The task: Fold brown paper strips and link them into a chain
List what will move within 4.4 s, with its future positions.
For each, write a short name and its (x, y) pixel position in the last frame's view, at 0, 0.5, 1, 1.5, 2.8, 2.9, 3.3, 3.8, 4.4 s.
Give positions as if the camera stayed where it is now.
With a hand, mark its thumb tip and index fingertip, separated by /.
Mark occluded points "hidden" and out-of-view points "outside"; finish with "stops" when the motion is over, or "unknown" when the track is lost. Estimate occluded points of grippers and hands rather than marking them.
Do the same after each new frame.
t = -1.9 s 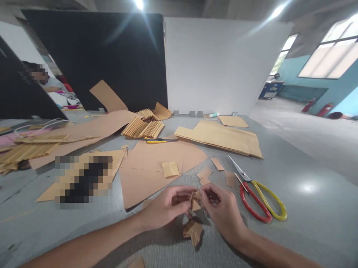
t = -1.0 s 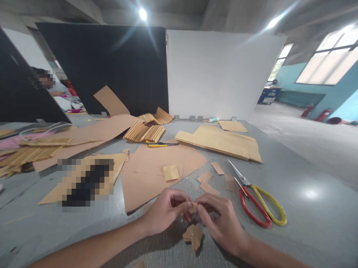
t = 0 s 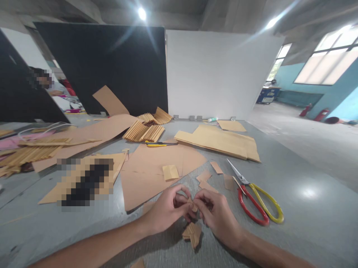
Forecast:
small folded brown paper strip: (194, 207) (191, 205) (189, 206) (191, 202) (186, 192) (186, 193) (201, 189) (204, 185) (197, 204)
folded brown paper chain: (192, 234) (192, 234) (192, 234) (192, 234) (196, 233) (196, 240) (196, 238) (188, 205) (186, 201)
left hand: (197, 204)/(192, 202) (197, 205)/(194, 217) (196, 205)/(189, 218) (193, 198)/(191, 211) (185, 188)/(188, 187) (185, 187)/(187, 186) (198, 216)/(200, 197) (195, 218)/(197, 198) (190, 209)/(191, 192)
right hand: (195, 199)/(197, 211) (194, 200)/(196, 210) (191, 202)/(195, 212) (197, 189)/(195, 206) (197, 254)/(195, 233) (194, 225)/(194, 213) (201, 189)/(201, 190) (209, 188)/(208, 188) (205, 208)/(200, 208)

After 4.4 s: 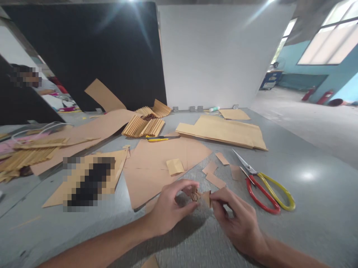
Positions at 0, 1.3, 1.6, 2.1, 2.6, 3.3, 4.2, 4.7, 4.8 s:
small folded brown paper strip: (206, 198) (202, 197) (203, 196) (203, 200) (202, 203) (201, 204) (205, 193) (202, 198) (202, 198)
folded brown paper chain: (195, 195) (194, 199) (194, 197) (197, 200) (196, 202) (197, 202) (190, 190) (197, 198) (198, 199)
left hand: (200, 203)/(199, 186) (197, 206)/(199, 189) (198, 205)/(198, 189) (196, 207)/(199, 190) (195, 209)/(199, 192) (193, 210)/(198, 195) (191, 197)/(191, 183) (194, 207)/(199, 192) (194, 207)/(200, 191)
right hand: (215, 201)/(210, 202) (210, 202)/(207, 203) (210, 201)/(206, 200) (209, 206)/(206, 206) (210, 211)/(205, 214) (215, 222)/(202, 214) (210, 197)/(210, 200) (209, 207)/(204, 209) (208, 206)/(204, 210)

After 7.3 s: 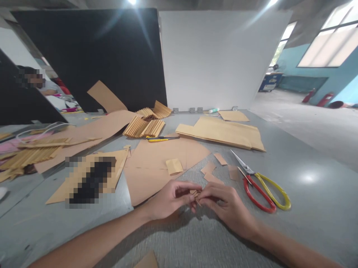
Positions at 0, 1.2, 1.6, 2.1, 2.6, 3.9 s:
left hand: (198, 198)/(204, 191) (200, 195)/(207, 197) (202, 198)/(209, 201) (200, 195)/(206, 199) (201, 201)/(195, 195) (201, 204)/(201, 207)
right hand: (201, 198)/(198, 204) (204, 198)/(199, 205) (203, 200)/(201, 206) (203, 196)/(204, 202) (207, 194)/(208, 194) (204, 204)/(194, 199)

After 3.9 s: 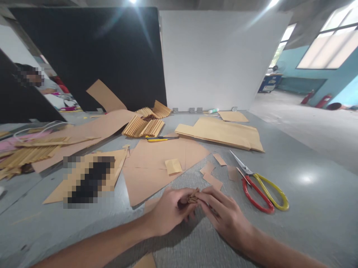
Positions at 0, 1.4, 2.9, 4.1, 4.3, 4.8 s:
folded brown paper chain: (193, 197) (197, 204) (196, 201) (195, 191) stops
left hand: (200, 204)/(200, 208) (196, 209)/(204, 203) (194, 207)/(200, 195) (194, 194)/(191, 185) (193, 190)/(192, 186) (193, 192)/(194, 180)
right hand: (202, 204)/(193, 199) (203, 206)/(201, 211) (201, 210)/(193, 210) (201, 197)/(203, 205) (199, 199)/(204, 210) (196, 203)/(199, 191)

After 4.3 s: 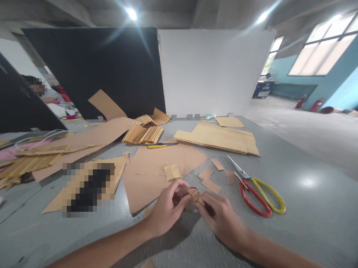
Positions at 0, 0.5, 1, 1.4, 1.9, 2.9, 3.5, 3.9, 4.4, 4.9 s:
left hand: (192, 195)/(191, 191) (192, 197)/(192, 186) (196, 203)/(196, 186) (195, 199)/(195, 186) (194, 198)/(195, 202) (193, 199)/(195, 195) (193, 194)/(193, 210) (193, 194)/(193, 208) (193, 195)/(190, 211) (169, 168)/(176, 179)
right hand: (198, 204)/(203, 215) (195, 208)/(198, 196) (202, 194)/(195, 189) (201, 196)/(200, 186) (200, 193)/(195, 186) (198, 198)/(194, 195) (198, 195)/(193, 193) (198, 194)/(194, 190) (197, 199)/(193, 195) (202, 191)/(201, 186)

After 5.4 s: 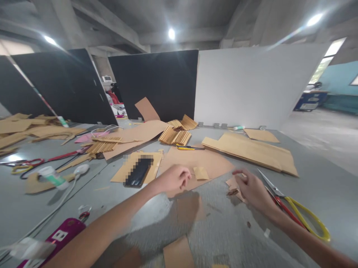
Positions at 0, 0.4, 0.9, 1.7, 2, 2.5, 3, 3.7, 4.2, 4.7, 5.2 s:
flat brown paper rectangle: (190, 207) (190, 207) (195, 207) (200, 181) (203, 183) (204, 179) (206, 182) (205, 184) (207, 186) (203, 177) (193, 169)
left hand: (191, 175)/(189, 183) (189, 216)/(192, 203) (190, 218)/(196, 199) (203, 185)/(207, 186) (205, 187)/(200, 188) (206, 183)/(205, 190) (208, 187)/(204, 193) (206, 189)/(204, 195) (206, 189)/(202, 196) (203, 177)/(202, 185) (192, 171)/(192, 177)
right hand: (237, 177)/(232, 176) (229, 193)/(229, 193) (230, 195)/(229, 198) (230, 206)/(225, 205) (229, 207)/(222, 205) (229, 208)/(222, 205) (225, 203)/(222, 207) (224, 204)/(222, 210) (224, 203)/(222, 210) (229, 196)/(225, 196) (220, 197)/(219, 205)

